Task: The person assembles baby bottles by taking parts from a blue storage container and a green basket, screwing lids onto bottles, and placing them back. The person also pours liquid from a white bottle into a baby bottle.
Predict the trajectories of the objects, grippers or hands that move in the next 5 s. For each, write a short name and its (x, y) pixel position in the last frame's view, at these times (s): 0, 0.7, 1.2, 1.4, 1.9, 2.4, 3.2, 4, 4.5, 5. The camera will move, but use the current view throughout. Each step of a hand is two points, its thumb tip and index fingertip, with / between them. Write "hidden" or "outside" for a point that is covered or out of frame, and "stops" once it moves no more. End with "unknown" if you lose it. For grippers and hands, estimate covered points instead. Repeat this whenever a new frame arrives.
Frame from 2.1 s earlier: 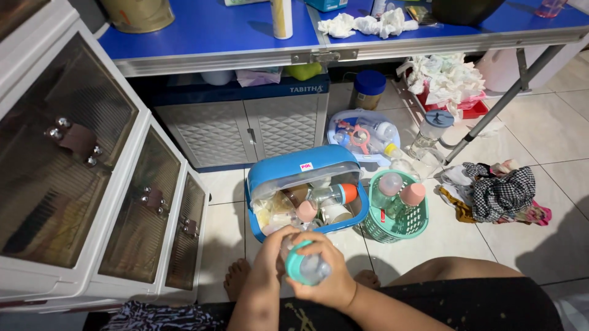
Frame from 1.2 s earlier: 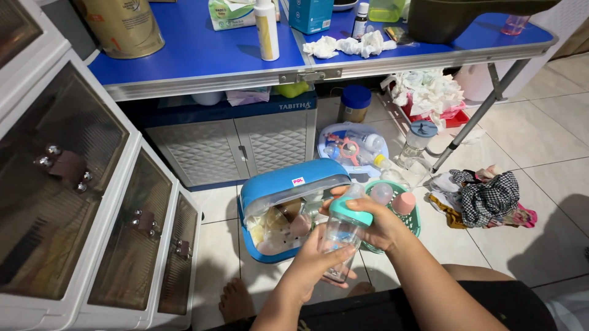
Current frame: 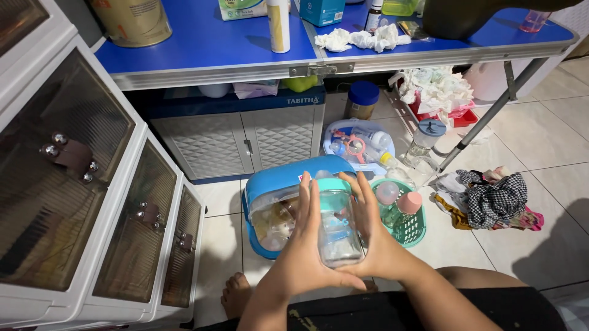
clear baby bottle with teal collar: (338, 221) (344, 230) (348, 224) (351, 227) (353, 229) (352, 227) (328, 219) (329, 214) (352, 222) (352, 222)
left hand: (362, 287)/(311, 182) (371, 280)/(344, 198) (374, 289)/(323, 190) (376, 291)/(330, 202) (382, 292)/(346, 218) (382, 293)/(326, 174) (299, 231)/(322, 188) (276, 200)/(337, 193) (327, 225)/(368, 202) (324, 224)/(367, 201)
right hand: (333, 271)/(361, 173) (345, 286)/(343, 196) (344, 291)/(385, 182) (344, 289)/(387, 182) (343, 279)/(380, 192) (350, 300)/(376, 184) (379, 204)/(361, 182) (373, 217)/(355, 187) (385, 198)/(353, 184) (386, 197)/(353, 184)

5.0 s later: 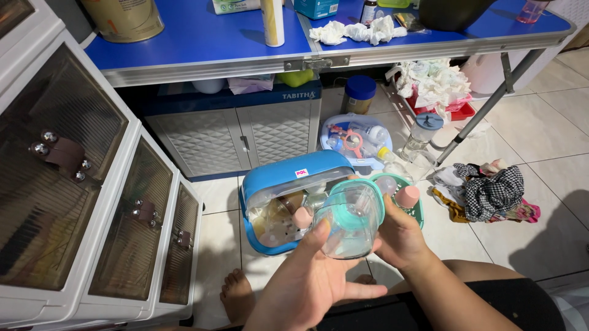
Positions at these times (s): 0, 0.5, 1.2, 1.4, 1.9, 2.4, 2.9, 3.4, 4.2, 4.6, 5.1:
clear baby bottle with teal collar: (350, 218) (343, 213) (338, 210) (338, 208) (341, 197) (328, 209) (325, 201) (340, 205) (335, 207) (323, 213) outside
left hand: (320, 220)/(364, 197) (297, 211)/(347, 192) (281, 199)/(345, 191) (278, 197)/(340, 188) (292, 191)/(290, 196) (343, 230)/(289, 176) (349, 244)/(295, 189) (353, 233)/(324, 227) (347, 249)/(287, 171) (333, 253)/(270, 175) outside
right hand: (383, 192)/(351, 179) (390, 202)/(363, 177) (386, 214)/(362, 178) (384, 214)/(363, 179) (364, 203)/(368, 175) (331, 234)/(339, 185) (359, 255)/(339, 181) (348, 254)/(356, 188) (341, 249)/(354, 193) (328, 255)/(341, 194) outside/(89, 316)

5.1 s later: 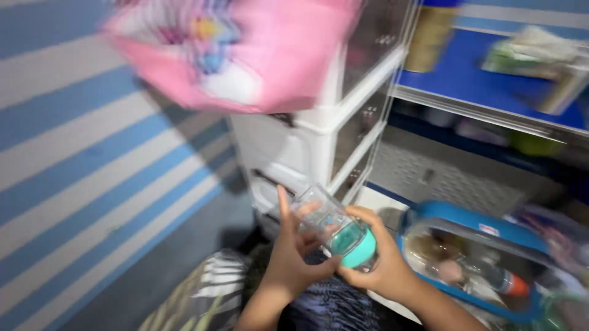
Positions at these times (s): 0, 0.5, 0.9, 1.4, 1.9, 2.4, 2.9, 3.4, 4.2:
clear baby bottle with teal collar: (334, 228) (180, 227) (181, 227) (185, 229) (179, 227) (206, 218) (420, 240) (555, 264) (584, 306)
left hand: (339, 256)/(279, 190) (186, 247)/(223, 230) (179, 248)/(196, 225) (192, 242)/(198, 224) (204, 247)/(195, 228) (204, 231)/(205, 215) (395, 235)/(366, 190) (530, 240)/(506, 212) (461, 251)/(434, 255)
right hand: (338, 263)/(348, 210) (177, 251)/(193, 217) (178, 257)/(200, 215) (191, 254)/(203, 220) (170, 252)/(196, 217) (219, 234)/(228, 206) (450, 223)/(409, 237) outside/(543, 259) (579, 317)/outside

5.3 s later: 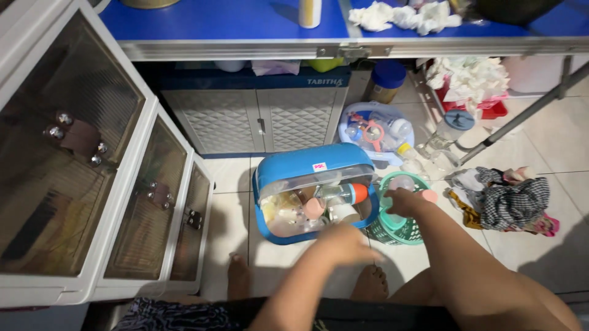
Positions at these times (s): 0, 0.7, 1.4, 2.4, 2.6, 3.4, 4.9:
left hand: (387, 260)/(357, 255) (442, 179)/(441, 190) (296, 303)/(294, 293) (315, 290)/(313, 268) (314, 289)/(316, 263) (267, 225)/(267, 208) (266, 192)/(267, 187)
right hand: (387, 212)/(384, 196) (483, 215)/(478, 205) (358, 239)/(360, 234) (355, 201)/(347, 183) (354, 203)/(347, 184) (285, 239)/(306, 240) (332, 204)/(323, 203)

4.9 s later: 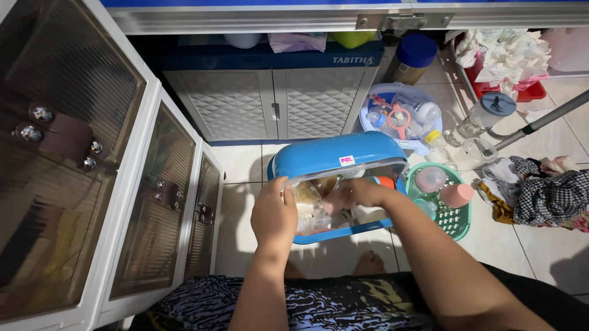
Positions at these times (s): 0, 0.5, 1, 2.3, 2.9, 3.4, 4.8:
baby bottle with orange cap: (379, 183) (379, 183) (361, 184) (406, 228) (377, 222) (379, 224) (422, 224)
blue storage container with hinged lid: (338, 187) (337, 187) (336, 187) (335, 182) (324, 164) stops
left hand: (285, 186)/(285, 180) (287, 187)/(285, 181) (285, 187)/(283, 180) (318, 244)/(309, 237) (317, 235)/(307, 226) stops
right hand: (354, 197)/(343, 195) (372, 193)/(360, 172) (376, 188)/(375, 184) (415, 237)/(413, 216) (388, 229)/(395, 223) (384, 236)/(380, 213) (420, 227)/(423, 212)

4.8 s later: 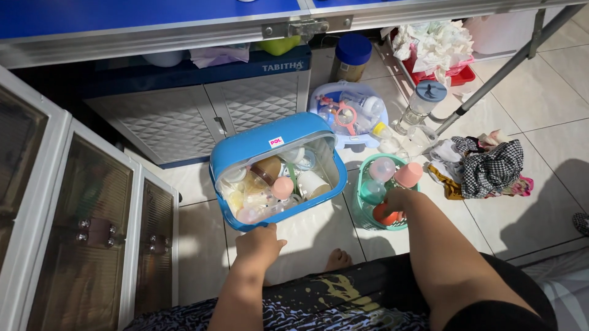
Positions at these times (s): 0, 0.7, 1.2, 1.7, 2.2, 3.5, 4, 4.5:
clear baby bottle with white collar: (313, 186) (313, 186) (284, 181) (343, 231) hidden hidden hidden hidden
left hand: (281, 241)/(270, 232) (281, 233)/(269, 222) (282, 227)/(271, 222) (272, 186)/(284, 182) (326, 220)/(307, 188) (359, 243)/(328, 200) (358, 236)/(336, 209) (353, 231)/(328, 201)
right hand: (383, 218)/(385, 202) (301, 163)/(298, 148) (304, 179)/(296, 161) (364, 202)/(374, 159) (393, 189)/(383, 142) (342, 196)/(338, 170) (336, 192)/(340, 174) (351, 176)/(349, 160)

